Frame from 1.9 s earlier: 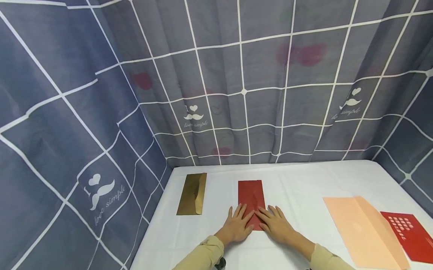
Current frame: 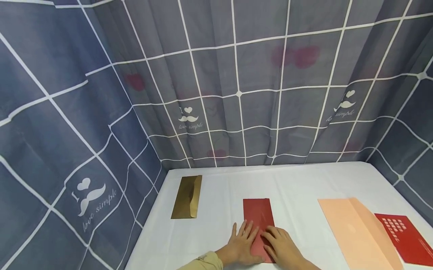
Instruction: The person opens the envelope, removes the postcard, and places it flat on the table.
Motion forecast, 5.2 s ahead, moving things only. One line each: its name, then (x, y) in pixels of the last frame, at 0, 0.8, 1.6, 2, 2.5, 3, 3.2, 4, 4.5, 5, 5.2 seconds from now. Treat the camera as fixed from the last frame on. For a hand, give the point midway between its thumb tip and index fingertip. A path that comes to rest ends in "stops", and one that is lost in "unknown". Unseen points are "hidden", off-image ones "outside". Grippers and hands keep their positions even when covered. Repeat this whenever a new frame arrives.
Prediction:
right hand: (262, 244) (262, 240) (263, 239) (264, 239) (274, 237) (282, 242) (283, 241) (276, 237) (266, 233) (266, 227) (267, 227)

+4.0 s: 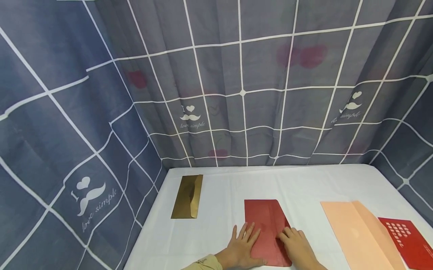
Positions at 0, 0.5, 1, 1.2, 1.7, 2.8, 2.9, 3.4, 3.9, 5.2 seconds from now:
right hand: (278, 240) (268, 236) (268, 230) (269, 229) (268, 230) (269, 231) (270, 230) (271, 228) (273, 226) (277, 226)

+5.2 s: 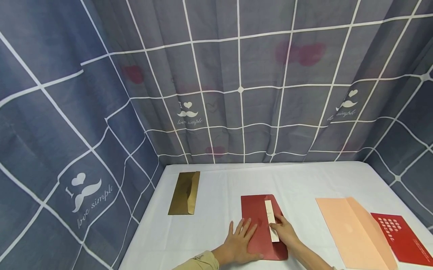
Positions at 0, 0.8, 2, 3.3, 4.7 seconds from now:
cream postcard with red heading: (271, 221) (273, 219) (281, 218) (310, 217) (314, 218)
right hand: (273, 222) (277, 221) (292, 224) (324, 220) (325, 221)

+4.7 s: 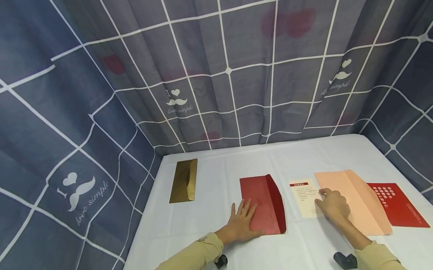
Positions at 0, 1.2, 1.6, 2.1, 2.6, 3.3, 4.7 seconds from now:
red envelope: (260, 204) (275, 202) (277, 202) stops
gold envelope: (183, 181) (183, 181) (183, 181) (183, 181) (183, 181) (183, 181) (196, 185)
left hand: (261, 220) (278, 218) unknown
right hand: (321, 199) (314, 193) (312, 192) (311, 190) (287, 180) (238, 183) (205, 196)

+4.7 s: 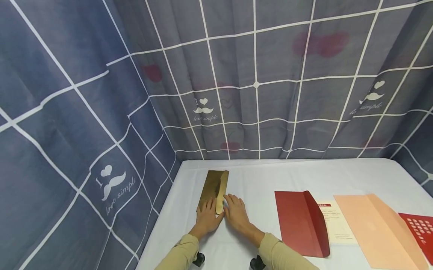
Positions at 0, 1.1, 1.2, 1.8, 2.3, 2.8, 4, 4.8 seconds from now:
gold envelope: (213, 191) (235, 199) (235, 199) (238, 202) (235, 210) (239, 211) (243, 215) (243, 215)
left hand: (218, 208) (235, 220) (235, 220) (233, 217) (226, 208) (230, 211) (236, 216) unknown
right hand: (222, 204) (229, 207) (230, 207) (234, 210) (233, 220) (236, 227) (240, 219) (243, 218)

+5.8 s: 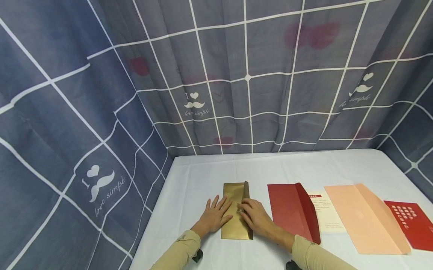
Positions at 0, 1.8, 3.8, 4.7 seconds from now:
right hand: (238, 213) (248, 208) (247, 200) (242, 199)

